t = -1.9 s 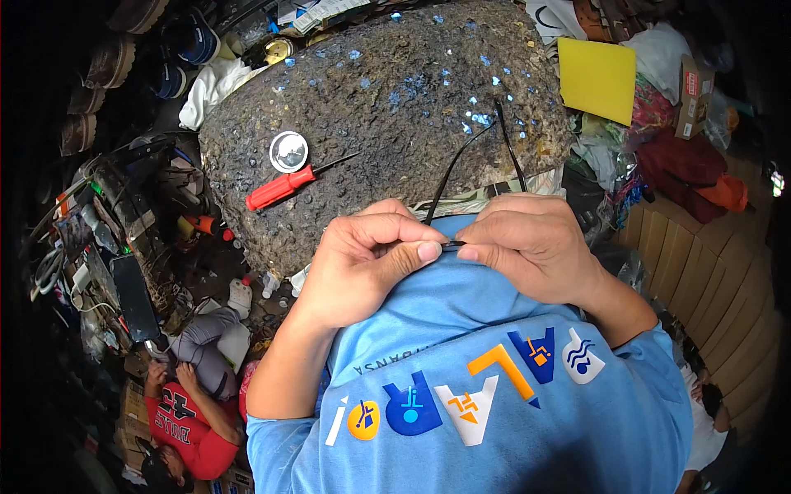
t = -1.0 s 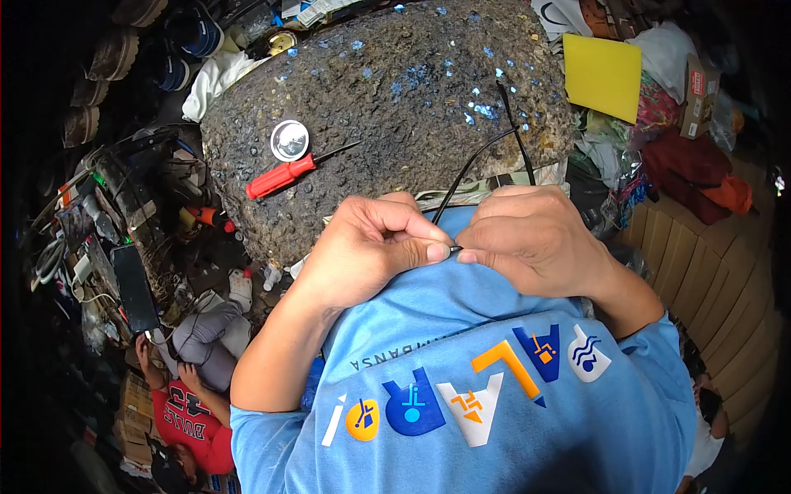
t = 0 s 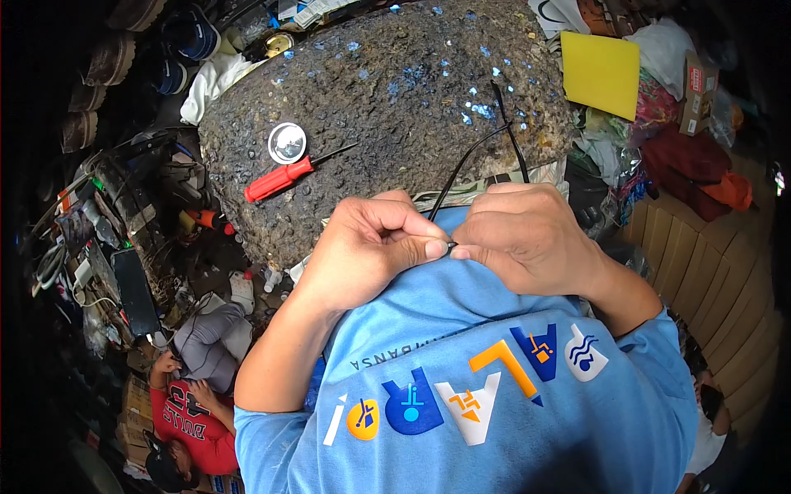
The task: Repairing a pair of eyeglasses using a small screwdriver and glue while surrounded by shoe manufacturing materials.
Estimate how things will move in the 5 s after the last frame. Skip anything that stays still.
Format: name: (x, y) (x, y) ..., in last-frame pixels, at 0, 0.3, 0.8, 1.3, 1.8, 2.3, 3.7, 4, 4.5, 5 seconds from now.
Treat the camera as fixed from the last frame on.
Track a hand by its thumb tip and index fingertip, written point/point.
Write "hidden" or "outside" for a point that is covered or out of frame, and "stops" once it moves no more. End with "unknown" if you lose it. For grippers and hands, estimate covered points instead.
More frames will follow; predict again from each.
black-framed eyeglasses: (452, 243) (451, 241) (452, 247) (454, 234) (454, 224) (455, 228) (481, 208) (481, 223) (466, 246) (472, 241)
left hand: (442, 254)/(444, 243) (441, 252)/(442, 243) (439, 257)/(441, 246) (441, 246)/(440, 236) (433, 232)/(432, 225) (435, 234)/(434, 229) (436, 196)/(428, 190) (430, 211)/(421, 206) (433, 256)/(428, 239) (436, 230)/(409, 203)
right hand: (465, 253)/(484, 245) (467, 251)/(485, 244) (469, 256)/(484, 246) (465, 245)/(480, 238) (467, 233)/(466, 220) (472, 233)/(470, 222) (470, 194)/(454, 169) (464, 212)/(463, 194) (474, 269)/(449, 242) (484, 264)/(448, 243)

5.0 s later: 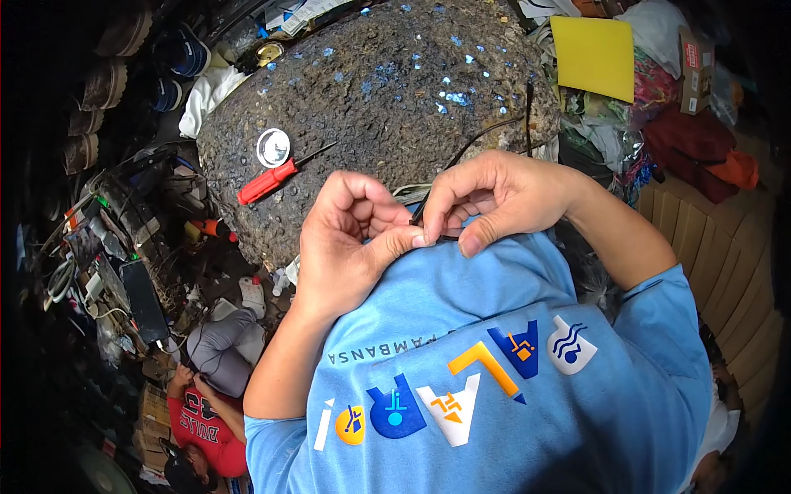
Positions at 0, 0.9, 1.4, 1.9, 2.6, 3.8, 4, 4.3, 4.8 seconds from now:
black-framed eyeglasses: (455, 236) (453, 228) (453, 224) (487, 194) (499, 181) (510, 202) (509, 201) (500, 195) (478, 226)
left hand: (418, 226)/(390, 201) (423, 227)/(408, 219) (420, 226)/(410, 220) (408, 174)/(402, 149) (473, 219)/(433, 158) (481, 229)/(453, 206) (480, 229)/(454, 210) (442, 204)/(409, 192) (426, 211)/(426, 188)
right hand: (468, 259)/(430, 238) (466, 248)/(432, 226) (467, 238)/(428, 222) (495, 141)/(434, 133) (552, 117)/(492, 82) (564, 216)/(508, 125) (567, 217)/(503, 131) (539, 220)/(488, 143) (486, 254)/(448, 215)

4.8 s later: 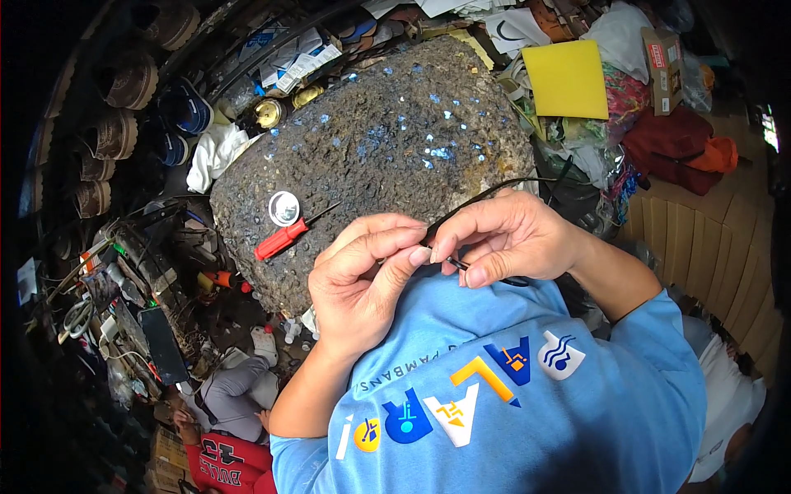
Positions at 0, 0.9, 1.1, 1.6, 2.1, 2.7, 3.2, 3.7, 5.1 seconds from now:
black-framed eyeglasses: (465, 263) (464, 272) (464, 273) (467, 272) (473, 262) (477, 244) (475, 237) (464, 232) (453, 232)
red-handled screwdriver: (293, 232) (293, 232) (293, 232) (293, 232) (293, 232) (294, 235) (289, 271) (245, 278) (302, 255)
left hand: (421, 256)/(418, 236) (424, 268)/(424, 253) unknown
right hand: (474, 285)/(439, 257) (472, 295)/(442, 272) (472, 296)/(443, 273) (475, 294)/(443, 274) (469, 290)/(442, 267) (453, 258)/(429, 237) (453, 251)/(433, 235) (444, 247)/(426, 232) (435, 242)/(413, 222)

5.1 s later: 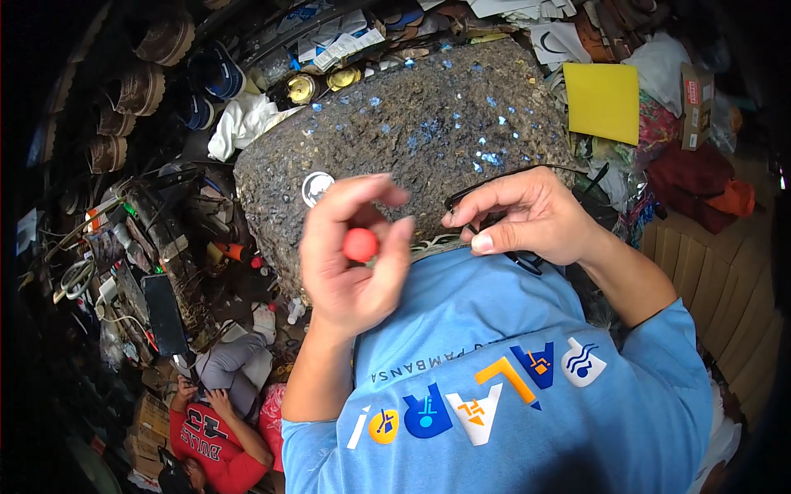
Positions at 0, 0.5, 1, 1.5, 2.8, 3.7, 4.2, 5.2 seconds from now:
black-framed eyeglasses: (497, 238) (499, 244) (497, 252) (505, 246) (482, 223) (486, 235) stops
red-handled screwdriver: (361, 245) (394, 211) (399, 218) (337, 215) (269, 220) (347, 262) (369, 258) (302, 263)
left hand: (405, 223)/(376, 174) (453, 215)/(441, 203) (449, 225)/(446, 217) (367, 220)/(347, 167) (259, 219)/(260, 214) (333, 282)/(302, 257) (356, 272)/(324, 249) (267, 278)/(273, 253)
right hand: (478, 246)/(458, 223) (492, 245)/(464, 222) (493, 260)/(461, 228) (484, 258)/(460, 232) (462, 217)/(447, 202) (458, 237)/(440, 219) (455, 242)/(438, 225) (461, 238)/(442, 220)

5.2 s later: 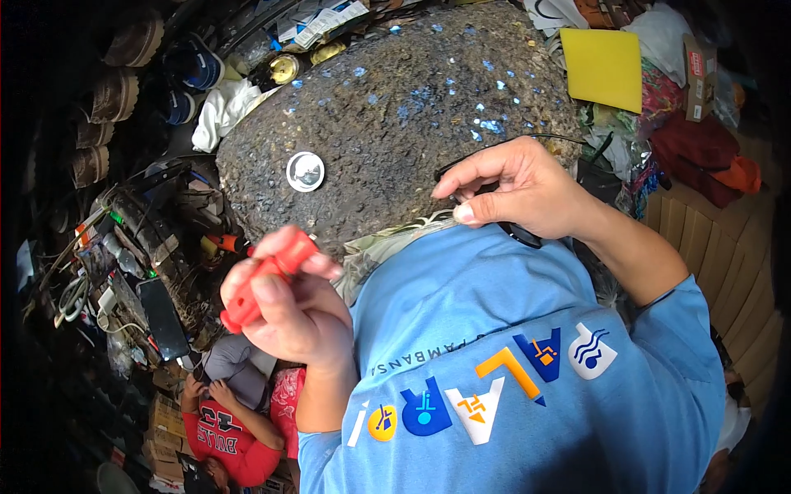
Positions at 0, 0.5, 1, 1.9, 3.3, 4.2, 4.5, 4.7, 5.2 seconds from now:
black-framed eyeglasses: (494, 214) (494, 210) (493, 211) (484, 207) stops
red-handled screwdriver: (284, 263) (259, 213) (272, 239) (371, 255) (373, 257) (258, 211) (256, 222) (304, 265) (372, 261)
left hand: (251, 280)/(256, 250) (244, 209)/(248, 202) (249, 246)/(253, 230) (360, 269)/(314, 245) (355, 272)/(324, 244) (245, 207)/(248, 202) (235, 225)/(244, 215) (262, 279)/(267, 251) (349, 272)/(322, 244)

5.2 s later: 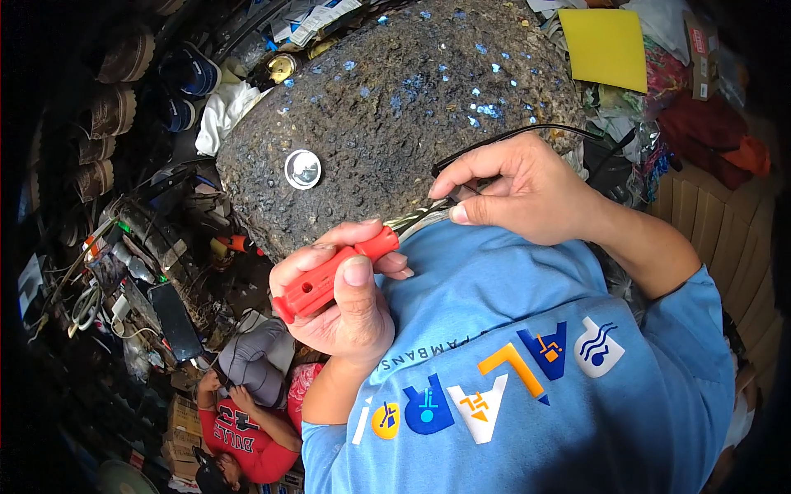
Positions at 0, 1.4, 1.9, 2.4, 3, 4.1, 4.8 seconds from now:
red-handled screwdriver: (365, 256) (291, 289) (419, 276) (276, 286) (239, 249) (268, 216) (384, 275)
left hand: (341, 268)/(314, 241) (294, 295)/(255, 270) (397, 261)/(439, 213) (314, 238)/(286, 194) (202, 285)/(218, 243) (261, 209)/(259, 210) (383, 289)/(347, 272)

